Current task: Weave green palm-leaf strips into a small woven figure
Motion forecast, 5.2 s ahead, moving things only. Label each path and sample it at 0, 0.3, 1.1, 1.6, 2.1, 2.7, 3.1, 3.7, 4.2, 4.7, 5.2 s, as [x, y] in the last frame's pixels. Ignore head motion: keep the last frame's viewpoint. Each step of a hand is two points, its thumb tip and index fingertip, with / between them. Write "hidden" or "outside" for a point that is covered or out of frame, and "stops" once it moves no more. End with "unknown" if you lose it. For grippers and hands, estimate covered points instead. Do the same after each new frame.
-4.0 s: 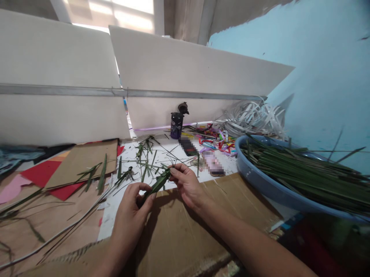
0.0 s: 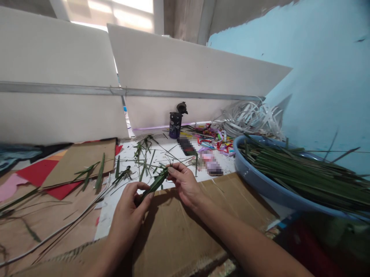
green woven palm-leaf figure: [157, 182] [157, 182] [158, 180] [162, 175] stops
left hand: [152, 192]/[147, 191] [153, 191]/[148, 191] [155, 188]/[148, 190] [157, 182]/[150, 183] [156, 184]/[153, 186] stops
right hand: [167, 169]/[169, 167] [167, 169]/[170, 168] [167, 168]/[170, 167] [171, 164]/[173, 164] stops

